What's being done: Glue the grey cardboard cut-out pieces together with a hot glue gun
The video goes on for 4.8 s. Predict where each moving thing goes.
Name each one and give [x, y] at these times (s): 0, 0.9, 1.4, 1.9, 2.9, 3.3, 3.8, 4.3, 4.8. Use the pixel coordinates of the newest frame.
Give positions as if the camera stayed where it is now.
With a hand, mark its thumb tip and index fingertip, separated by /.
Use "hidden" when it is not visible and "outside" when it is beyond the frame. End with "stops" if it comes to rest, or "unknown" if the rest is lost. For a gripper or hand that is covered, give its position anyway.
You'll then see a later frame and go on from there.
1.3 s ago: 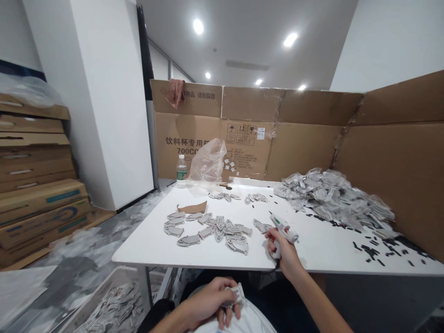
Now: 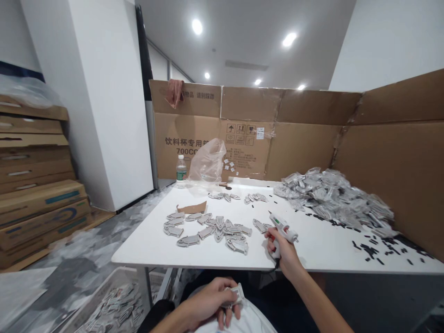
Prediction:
white hot glue gun: [281, 229] [281, 229] [281, 229] [281, 228] [281, 228] [281, 229] [280, 230] [280, 229] [268, 233]
grey cardboard cut-out piece: [237, 293] [237, 293] [236, 293] [236, 293] [237, 294] [236, 293] [246, 271] [233, 219] [234, 220]
left hand: [241, 297]/[239, 297] [241, 297]/[238, 298] [241, 296]/[239, 297] [242, 295]/[239, 296] [243, 296]/[239, 297] [246, 298]/[239, 297] [251, 275]/[253, 279] [238, 221]/[234, 222] [234, 219]/[231, 215]
right hand: [267, 226]/[271, 234] [268, 226]/[270, 236] [268, 226]/[270, 236] [268, 226]/[271, 235] [268, 226]/[271, 235] [268, 226]/[272, 234] [267, 226]/[271, 234] [268, 226]/[271, 234] [259, 236]/[259, 247]

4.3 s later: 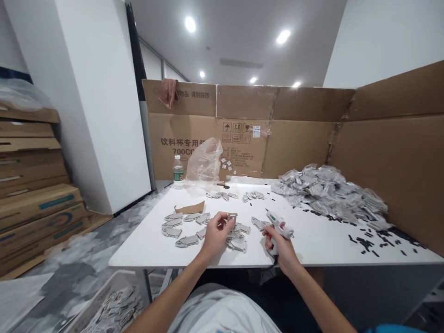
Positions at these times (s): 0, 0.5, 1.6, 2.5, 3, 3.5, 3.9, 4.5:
white hot glue gun: [277, 227] [266, 231] [262, 236] [263, 237] [262, 237] [261, 237] [261, 237] [263, 233]
right hand: [265, 224]/[269, 231] [256, 234]/[257, 244] [251, 237]/[254, 251] [251, 238]/[257, 259] [249, 237]/[254, 255] [249, 236]/[254, 252] [250, 238]/[253, 252] [253, 239]/[254, 249]

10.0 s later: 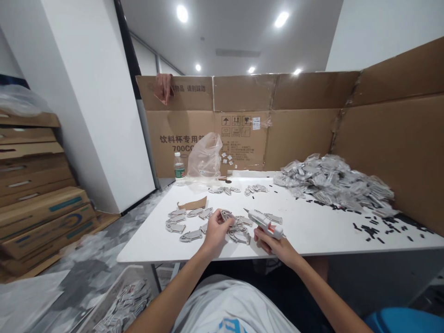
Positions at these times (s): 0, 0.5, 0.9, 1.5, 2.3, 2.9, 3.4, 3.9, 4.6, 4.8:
grey cardboard cut-out piece: [226, 216] [226, 215] [227, 216] [227, 216] [230, 215] [236, 215] stops
right hand: [255, 228]/[258, 241] [255, 228]/[258, 241] [255, 228]/[258, 241] [255, 228]/[258, 242] [255, 228]/[258, 241] [252, 235]/[256, 245] [252, 235]/[258, 246] [252, 234]/[260, 248] [251, 233]/[262, 251] [251, 234]/[262, 252]

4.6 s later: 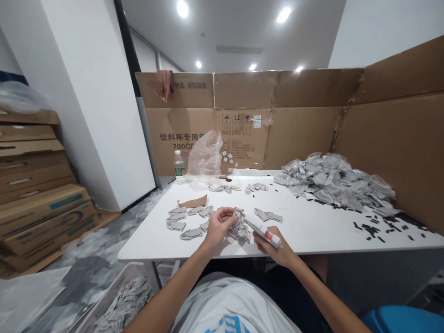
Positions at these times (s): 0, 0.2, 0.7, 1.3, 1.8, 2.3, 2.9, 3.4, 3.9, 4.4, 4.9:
white hot glue gun: [263, 230] [263, 231] [263, 229] [261, 228] [261, 229] [266, 227] [285, 217] [288, 218] [286, 217] [276, 217] [267, 225]
grey cardboard cut-out piece: [237, 215] [237, 215] [237, 214] [236, 214] [236, 213] [233, 211] [238, 206] [242, 210] hidden hidden hidden
grey cardboard cut-out piece: [261, 214] [261, 214] [261, 214] [261, 214] [261, 214] [261, 214] [261, 214] [261, 214] [263, 214] [245, 205] [236, 205]
left hand: [240, 217]/[236, 213] [241, 218]/[236, 213] [240, 218]/[235, 213] [238, 217]/[234, 213] [238, 216]/[234, 213] [234, 212]/[230, 209] [238, 206]/[239, 204] [239, 208]/[245, 207] [263, 217]/[261, 213] [247, 207]/[244, 202] [238, 205]/[235, 201]
right hand: [252, 232]/[262, 250] [252, 232]/[262, 250] [252, 231]/[257, 248] [252, 232]/[255, 236] [252, 232]/[255, 239] [255, 232]/[255, 241] [273, 211]/[273, 218] [278, 209]/[278, 216] [274, 210]/[273, 218] [266, 214]/[264, 227] [257, 228]/[256, 240]

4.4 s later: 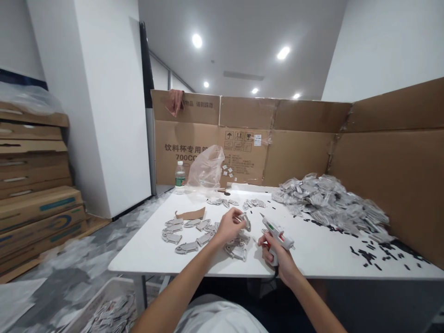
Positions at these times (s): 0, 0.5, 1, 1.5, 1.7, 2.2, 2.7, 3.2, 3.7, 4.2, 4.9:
white hot glue gun: [275, 235] [266, 243] [266, 243] [262, 246] [263, 246] [263, 246] [263, 245] [265, 243] stops
grey cardboard cut-out piece: [245, 221] [236, 220] [240, 222] [242, 223] [243, 223] [243, 223] [243, 223] [242, 222] [243, 222] [239, 216] [234, 218]
left hand: [246, 223]/[244, 218] [238, 220]/[235, 216] [244, 223]/[238, 222] [245, 225]/[239, 225] [245, 225]/[239, 225] [246, 226]/[239, 225] [246, 225]/[240, 224] [244, 223]/[240, 223] [242, 223]/[240, 225] [242, 219]/[238, 213] [238, 220]/[230, 214]
right hand: [265, 232]/[263, 245] [256, 245]/[255, 258] [255, 244]/[255, 258] [252, 243]/[256, 262] [252, 243]/[258, 265] [252, 244]/[258, 267] [252, 242]/[258, 262] [253, 242]/[256, 256] stops

